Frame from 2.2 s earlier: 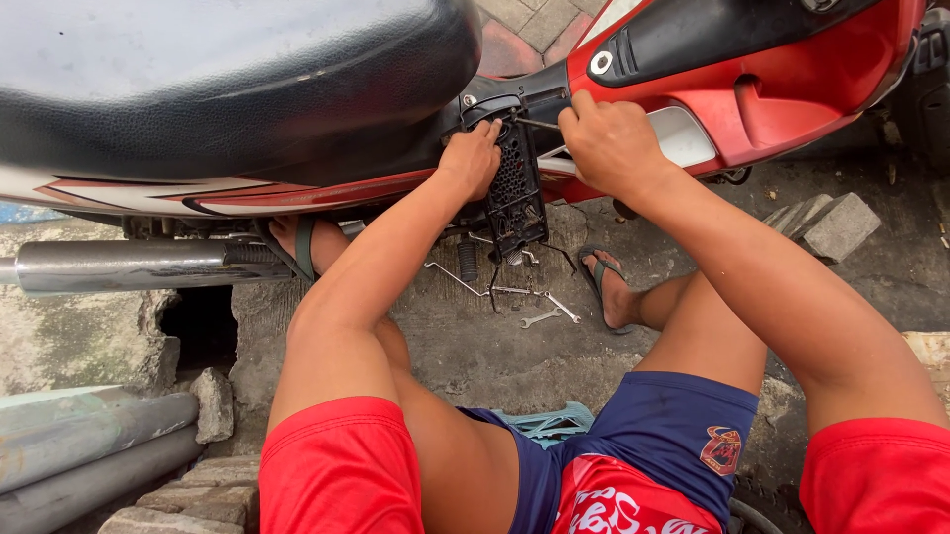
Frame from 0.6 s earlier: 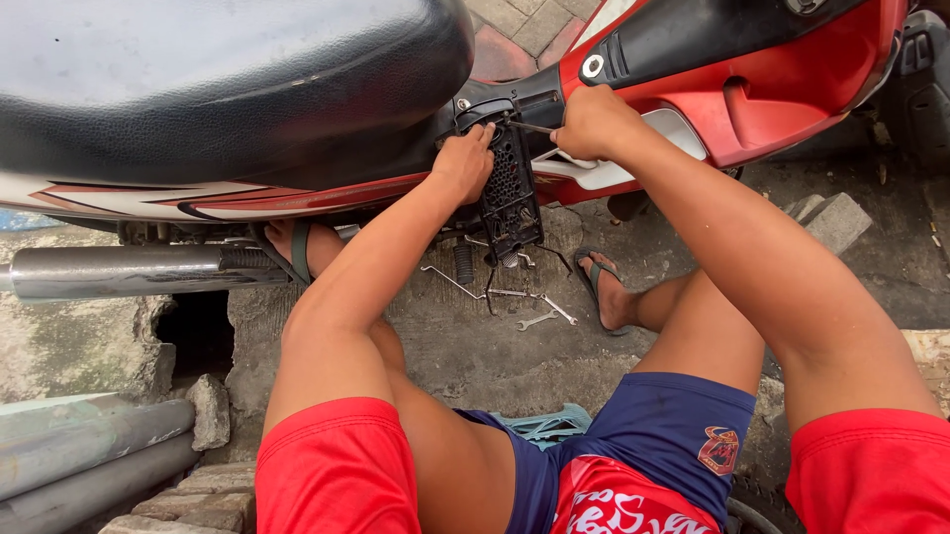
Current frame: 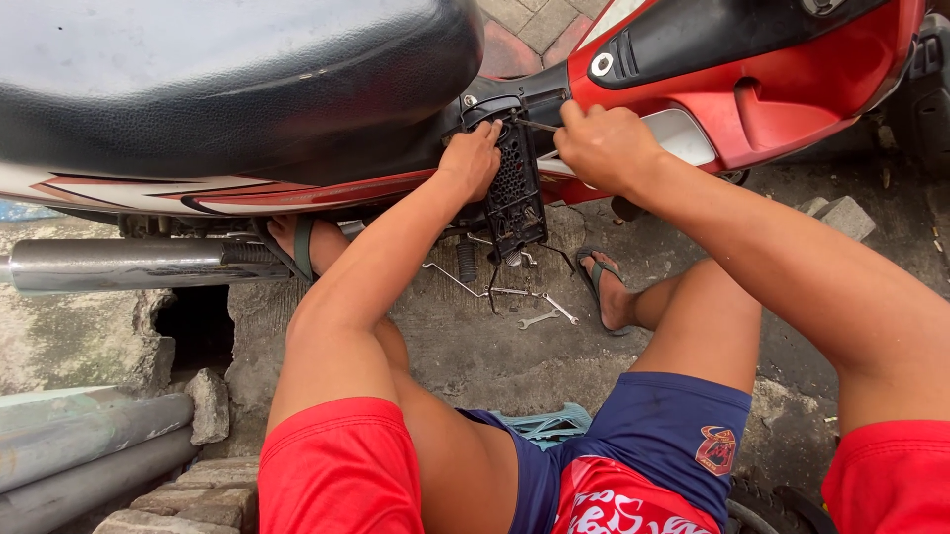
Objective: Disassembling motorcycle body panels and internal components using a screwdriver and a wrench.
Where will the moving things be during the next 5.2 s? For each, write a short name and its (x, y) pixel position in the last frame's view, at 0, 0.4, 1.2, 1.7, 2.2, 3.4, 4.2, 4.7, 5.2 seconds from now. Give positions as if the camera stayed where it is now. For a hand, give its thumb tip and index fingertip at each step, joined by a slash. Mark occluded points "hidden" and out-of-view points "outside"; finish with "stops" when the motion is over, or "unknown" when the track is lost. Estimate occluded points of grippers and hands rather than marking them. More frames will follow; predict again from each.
screwdriver with yellow-black handle: (561, 129) (573, 130) (566, 123) (565, 124) (564, 123) (567, 118) (560, 130) (571, 147) (592, 198)
right hand: (579, 139)/(581, 144) (591, 135)/(594, 133) (594, 124)/(586, 122) (563, 126)/(588, 130) (581, 134)/(583, 137) (588, 123)/(591, 124) (576, 141)/(574, 144) (602, 173)/(592, 162) (602, 207)/(607, 212)

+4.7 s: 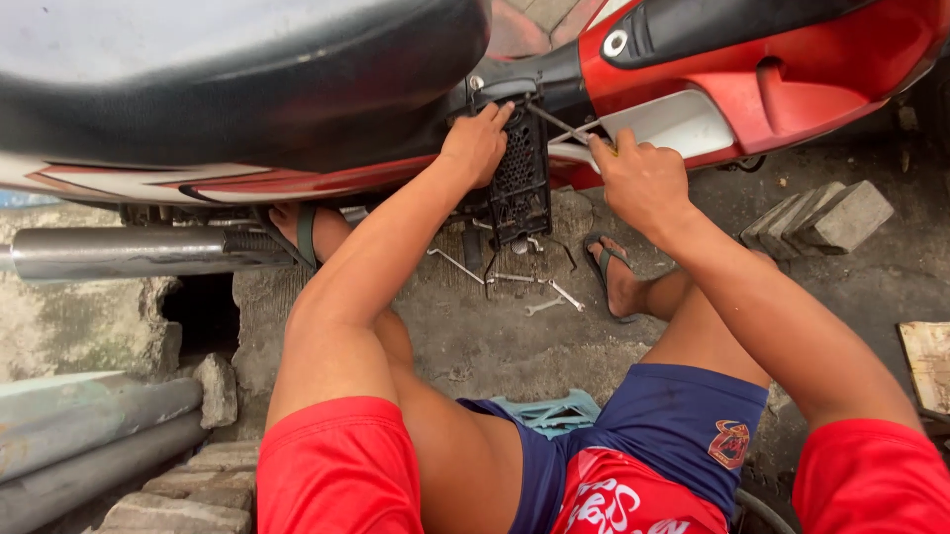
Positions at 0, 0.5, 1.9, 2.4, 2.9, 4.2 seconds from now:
screwdriver with yellow-black handle: (579, 135) (601, 188) (598, 219) (595, 220) (598, 219) (602, 215)
left hand: (482, 163)/(494, 137) (483, 161)/(494, 142) (499, 101)/(503, 103) (512, 103)/(508, 107) (512, 106)/(509, 111) (487, 102)/(499, 100)
right hand: (612, 162)/(601, 151) (611, 197)/(616, 202) (614, 226)/(607, 215) (613, 227)/(606, 217) (614, 226)/(606, 217) (620, 223)/(611, 214)

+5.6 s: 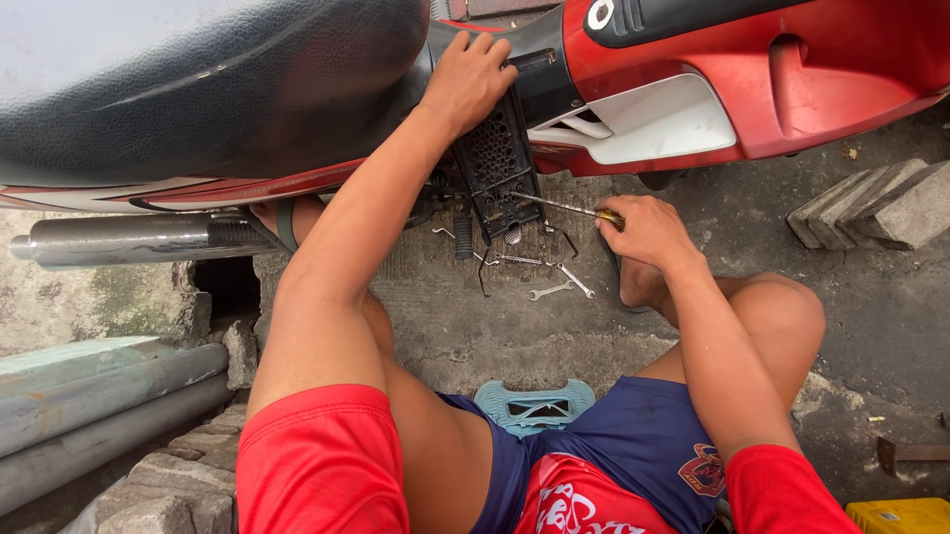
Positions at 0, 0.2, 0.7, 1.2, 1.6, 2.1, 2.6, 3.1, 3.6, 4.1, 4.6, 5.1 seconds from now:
screwdriver with yellow-black handle: (585, 211) (586, 212) (592, 201) (594, 198) (610, 189) (569, 304) (442, 270) (505, 333) (516, 327) (499, 331) (511, 312) (494, 331)
left hand: (491, 75)/(495, 81) (470, 82)/(484, 68) (430, 105)/(441, 95) (451, 104)/(448, 102) (510, 195)/(507, 155) (598, 344)/(607, 291) (448, 298)/(434, 314) (506, 344)/(505, 348) (523, 331)/(535, 337) (507, 337)/(518, 340) (515, 316)/(528, 320) (499, 333)/(511, 337)
right hand: (602, 223)/(599, 209) (601, 223)/(599, 209) (611, 216)/(604, 203) (610, 212)/(604, 197) (615, 205)/(623, 216) (571, 322)/(554, 318) (562, 317)/(560, 303) (547, 302)/(551, 299) (549, 279)/(553, 269) (545, 263)/(547, 253) stops

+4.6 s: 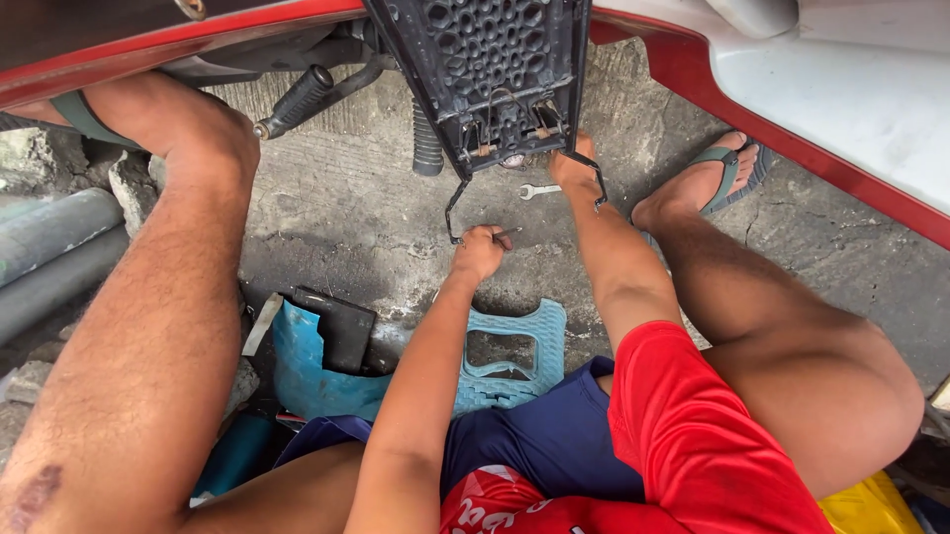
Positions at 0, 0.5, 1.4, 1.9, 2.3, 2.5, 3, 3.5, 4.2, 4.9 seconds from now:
screwdriver with yellow-black handle: (490, 236) (465, 241) (474, 237) (467, 246) (462, 249) (470, 246) (461, 244) (495, 267) (237, 432) (84, 145)
left hand: (494, 243)/(509, 251) (471, 245)/(485, 253) (477, 238)/(493, 245) (474, 250)/(488, 256) (467, 253)/(483, 257) (476, 250)/(492, 252) (467, 248)/(483, 254) (495, 272)/(497, 283) (354, 510)/(404, 424) (184, 192)/(264, 146)
right hand: (556, 145)/(568, 139) (554, 139)/(560, 136) (549, 135)/(560, 133) (525, 170)/(517, 174) (526, 166)/(528, 164) (525, 171)/(529, 171) (525, 175)/(533, 178) (552, 201)/(564, 195) (707, 465)/(729, 449) (417, 49)/outside

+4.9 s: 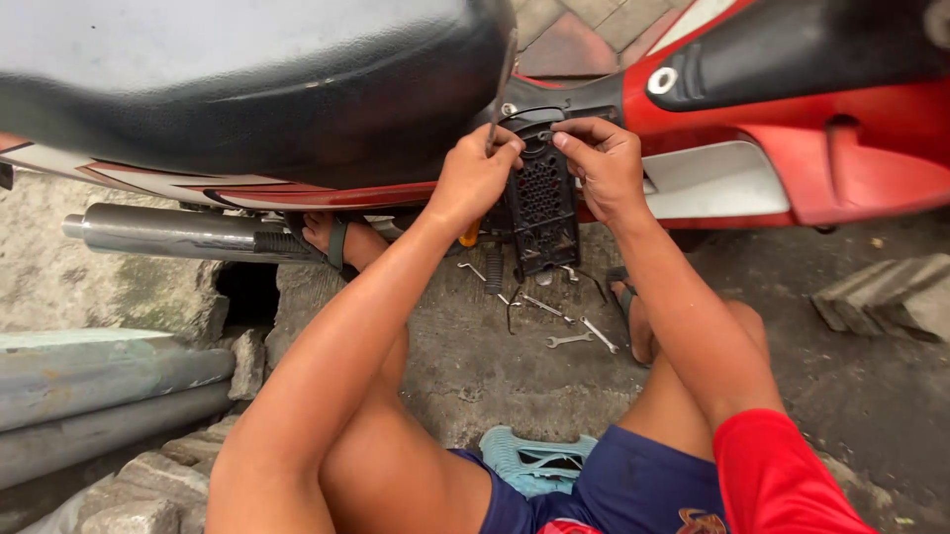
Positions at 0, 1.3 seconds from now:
screwdriver with yellow-black handle: (490, 141) (504, 173)
left hand: (515, 143)/(523, 147) (494, 189)/(514, 152)
right hand: (556, 133)/(559, 120) (522, 144)/(521, 144)

